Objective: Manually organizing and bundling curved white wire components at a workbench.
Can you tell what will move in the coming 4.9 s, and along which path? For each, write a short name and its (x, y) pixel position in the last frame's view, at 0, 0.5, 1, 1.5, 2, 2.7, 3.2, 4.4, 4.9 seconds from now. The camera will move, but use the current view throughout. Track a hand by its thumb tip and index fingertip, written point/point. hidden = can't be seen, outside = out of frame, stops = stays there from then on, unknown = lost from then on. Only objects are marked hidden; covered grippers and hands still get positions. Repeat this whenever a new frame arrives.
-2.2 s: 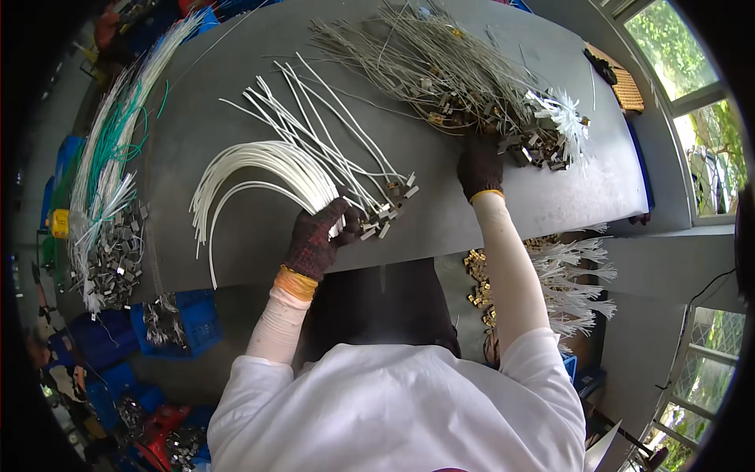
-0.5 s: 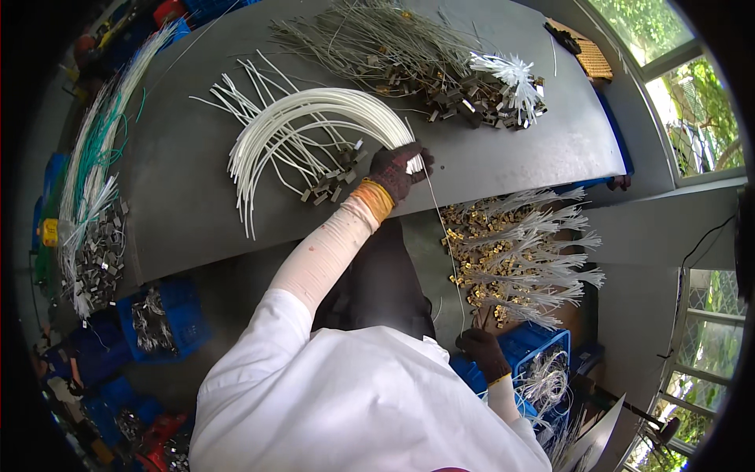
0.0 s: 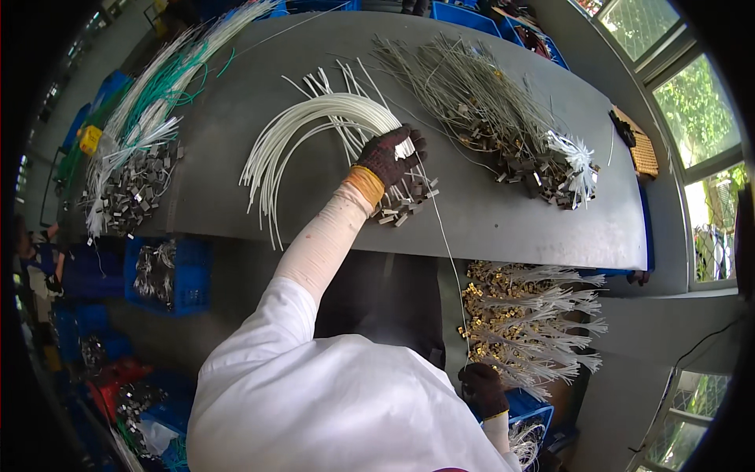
bundle of curved white sleeves: (321, 111) (318, 110) (329, 124) (327, 143) (326, 128) (304, 115) (318, 119) (292, 111) (293, 107)
wire with brass terminal: (449, 254) (450, 252) (426, 215) (382, 147) (375, 140) hidden hidden hidden hidden
wire with brass terminal: hidden hidden hidden hidden hidden hidden (442, 162) (416, 255) (415, 251)
left hand: (405, 130)/(410, 128) (405, 132)/(410, 130) (408, 173)/(420, 172) (393, 235)/(416, 217) (382, 221)/(413, 204) (370, 190)/(376, 186) (378, 176)/(385, 176) (365, 130)/(371, 128) (365, 133)/(372, 132)
right hand: (462, 384)/(462, 377) (469, 372)/(469, 372) (461, 325)/(454, 322) (417, 242)/(413, 230) (409, 236)/(413, 209) (447, 188)/(457, 170) (491, 228)/(493, 231) (479, 357)/(476, 351) (477, 354)/(475, 348)

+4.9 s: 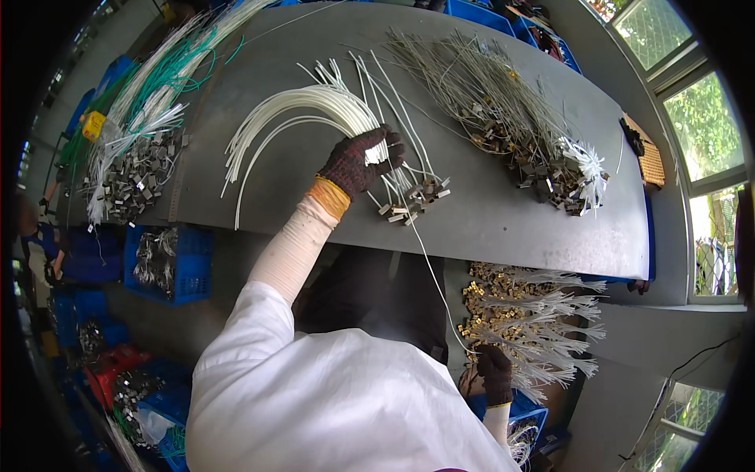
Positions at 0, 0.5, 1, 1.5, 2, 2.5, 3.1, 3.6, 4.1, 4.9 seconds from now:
bundle of curved white sleeves: (307, 100) (314, 121) (304, 136) (320, 135) (310, 117) (311, 101) (326, 107) (326, 106) (324, 107) (354, 105)
wire with brass terminal: (425, 254) (407, 203) (372, 152) (338, 159) (327, 137) (344, 139) hidden hidden hidden hidden
left hand: (380, 131)/(387, 130) (391, 192)/(408, 187) (384, 224)/(402, 205) (388, 212)/(403, 200) (374, 196)/(387, 169) (372, 160)/(372, 165) (364, 166)/(368, 166) (376, 174)/(381, 178) (376, 186)/(380, 181) (423, 182)/(426, 170)
right hand: (480, 357)/(478, 351) (446, 313)/(445, 308) (386, 260)/(377, 243) (391, 234)/(411, 202) (392, 232)/(409, 202) (432, 188)/(444, 172) (465, 176)/(465, 167) (460, 115)/(458, 113) (457, 106)/(457, 103) (467, 170)/(462, 175)

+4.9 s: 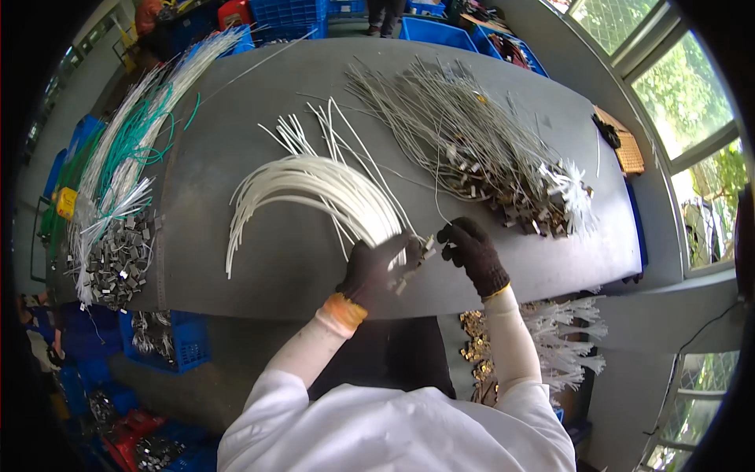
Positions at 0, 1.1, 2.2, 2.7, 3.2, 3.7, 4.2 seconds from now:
bundle of curved white sleeves: (321, 179) (349, 167) (323, 210) (322, 201) (304, 196) (351, 207) (404, 205)
wire with brass terminal: (436, 189) (462, 312) (376, 216) (384, 184) hidden hidden hidden
wire with brass terminal: hidden hidden hidden hidden hidden (524, 233) (495, 329)
left hand: (406, 254)/(407, 238) (444, 206)/(449, 209) (407, 282)/(419, 269) (388, 282)/(405, 271) (365, 256)/(372, 255) (412, 273)/(417, 265) (496, 277)/(497, 274)
right hand: (449, 229)/(444, 234) (476, 412)/(469, 414) (436, 330)/(441, 302) (405, 293)/(416, 260) (518, 229)/(517, 222) (503, 274)/(501, 276) (474, 419)/(469, 416)

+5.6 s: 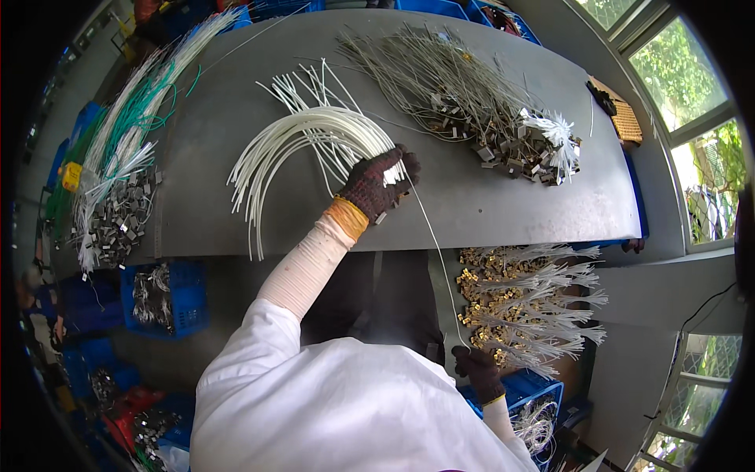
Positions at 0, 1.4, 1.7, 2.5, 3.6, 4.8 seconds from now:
bundle of curved white sleeves: (313, 126) (313, 119) (313, 119) (337, 118) (388, 136) (401, 125)
wire with brass terminal: (440, 254) (325, 138) (352, 146) hidden hidden hidden
left hand: (394, 151)/(403, 148) (387, 203)/(392, 198) (383, 190)/(385, 182) (398, 180)/(402, 184) (462, 214)/(464, 217) (465, 208)/(474, 204)
right hand: (459, 354)/(455, 354) (405, 228)/(420, 201) (395, 222)/(410, 196) (483, 171)/(493, 161) (478, 214)/(486, 201) (487, 220)/(488, 205)

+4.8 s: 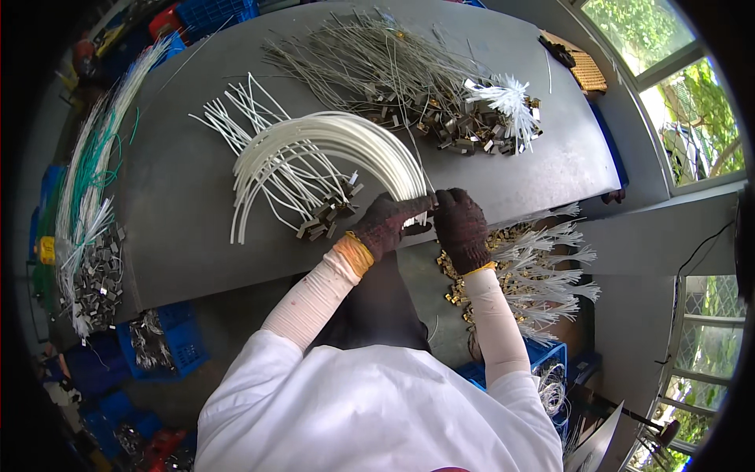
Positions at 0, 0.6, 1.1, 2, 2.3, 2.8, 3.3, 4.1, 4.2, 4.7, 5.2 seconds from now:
bundle of curved white sleeves: (330, 130) (321, 140) (305, 140) (318, 140) (316, 130) (272, 117) (214, 118) (231, 135) (238, 154) (234, 183) (190, 189)
wire with brass terminal: (414, 142) (417, 138) (422, 137) (413, 219) (427, 252) (397, 241) (381, 258) (375, 262) (318, 206) (208, 173) (249, 123)
wire with brass terminal: hidden hidden (419, 159) (407, 175) (408, 192) (400, 202) (398, 267) hidden hidden hidden hidden
left hand: (416, 203)/(426, 196) (435, 212)/(440, 189) (402, 186)/(411, 184) (405, 200)/(407, 192) (394, 190)/(394, 171) (344, 149)/(348, 133) (303, 134)/(300, 113) (312, 179)/(318, 158) (312, 194)/(325, 190) (310, 243)/(327, 224) (256, 218)/(263, 206)
right hand: (444, 209)/(443, 194) (429, 216)/(442, 189) (440, 199)/(442, 188) (423, 316)/(423, 315) (442, 343)/(443, 340) (429, 328)/(428, 322) (444, 342)/(441, 348) (432, 339)/(429, 340) (395, 308)/(392, 302) (332, 264)/(340, 234) (307, 198)/(324, 170)

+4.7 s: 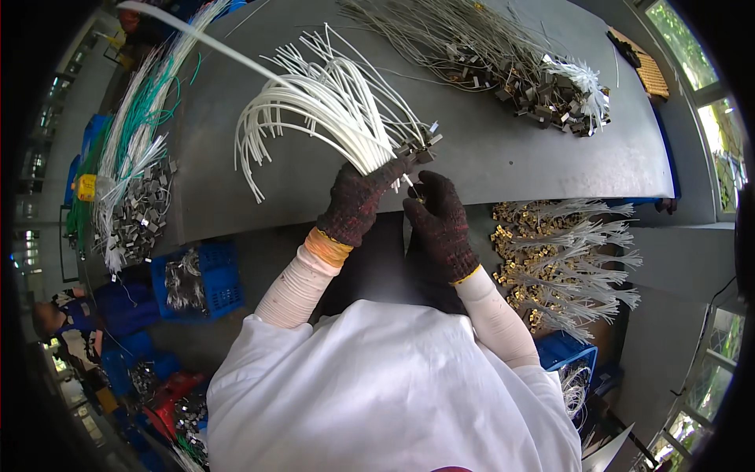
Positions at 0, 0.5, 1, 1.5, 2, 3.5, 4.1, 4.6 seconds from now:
bundle of curved white sleeves: (319, 109) (268, 111) (223, 34) (387, 84) (319, 58) (338, 88) (241, 80) (342, 81)
wire with brass terminal: (295, 92) (340, 56) (382, 49) stops
wire with brass terminal: hidden hidden hidden (536, 176) (476, 203) (386, 82) hidden hidden
wire with brass terminal: hidden hidden hidden hidden hidden hidden (491, 48) (496, 112)
left hand: (389, 180)/(410, 162) (336, 146)/(343, 137) (301, 48)/(317, 47) (476, 151)/(478, 155) (414, 82)/(420, 77) (406, 173)/(428, 146) (290, 81)/(306, 78) (424, 115)/(432, 117)
right hand: (408, 204)/(419, 176) (391, 136)/(410, 113) (493, 107)/(506, 97) (516, 287)/(510, 289) (497, 330)/(488, 323) (423, 182)/(436, 151) (504, 93)/(514, 87) (491, 180)/(488, 184)

